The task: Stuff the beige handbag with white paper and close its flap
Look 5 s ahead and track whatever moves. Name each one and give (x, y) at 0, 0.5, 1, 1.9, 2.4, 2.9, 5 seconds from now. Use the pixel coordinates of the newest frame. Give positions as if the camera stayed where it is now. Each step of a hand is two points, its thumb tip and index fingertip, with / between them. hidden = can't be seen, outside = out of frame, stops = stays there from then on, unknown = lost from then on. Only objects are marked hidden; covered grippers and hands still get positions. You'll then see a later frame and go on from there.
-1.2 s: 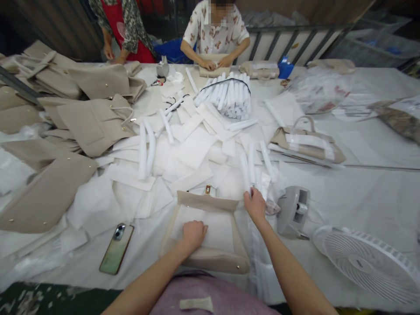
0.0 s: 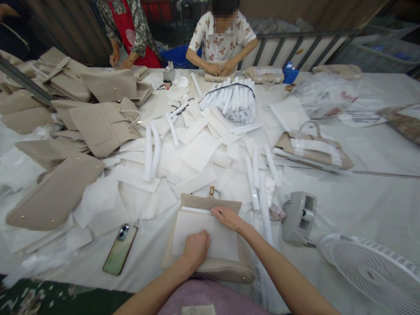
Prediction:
beige handbag with gold clasp: (209, 240) (211, 241) (210, 241) (206, 245) (206, 250) (205, 250) (203, 255)
white paper sheet: (207, 235) (210, 235) (210, 237) (202, 241) (201, 247) stops
left hand: (206, 234)/(203, 239) (204, 221)/(204, 210) (201, 223)/(201, 212) (208, 240)/(207, 236) (202, 249)/(202, 243) (201, 246)/(203, 245) (195, 249)/(197, 251)
right hand: (215, 211)/(211, 213) (218, 213)/(214, 211) (211, 205)/(206, 202) (213, 238)/(202, 228) (216, 244)/(201, 236) (218, 249)/(201, 237) (236, 226)/(225, 231)

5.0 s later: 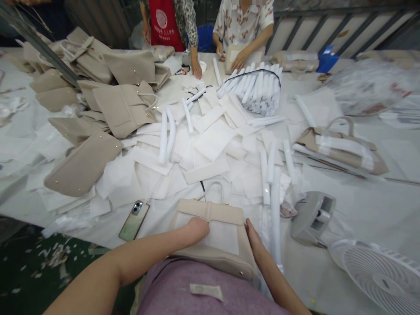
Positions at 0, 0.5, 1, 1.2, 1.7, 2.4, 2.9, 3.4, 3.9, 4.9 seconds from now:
beige handbag with gold clasp: (210, 237) (209, 234) (212, 215) stops
white paper sheet: (209, 233) (208, 231) (211, 213) (211, 209) stops
left hand: (202, 231)/(204, 233) (182, 208)/(180, 210) (191, 195)/(187, 191) (187, 193)/(183, 190) (200, 239)/(204, 226) (203, 227)/(205, 225) (183, 224)/(178, 208) (186, 205)/(182, 207) (183, 203)/(179, 208) (193, 233)/(195, 224)
right hand: (246, 216)/(233, 219) (242, 219)/(238, 221) (245, 208)/(244, 207) (247, 211)/(246, 208) (228, 241)/(224, 227) (228, 232)/(229, 232) (238, 243)/(246, 229) (243, 224)/(243, 223) (246, 220)/(245, 223) (234, 243)/(233, 232)

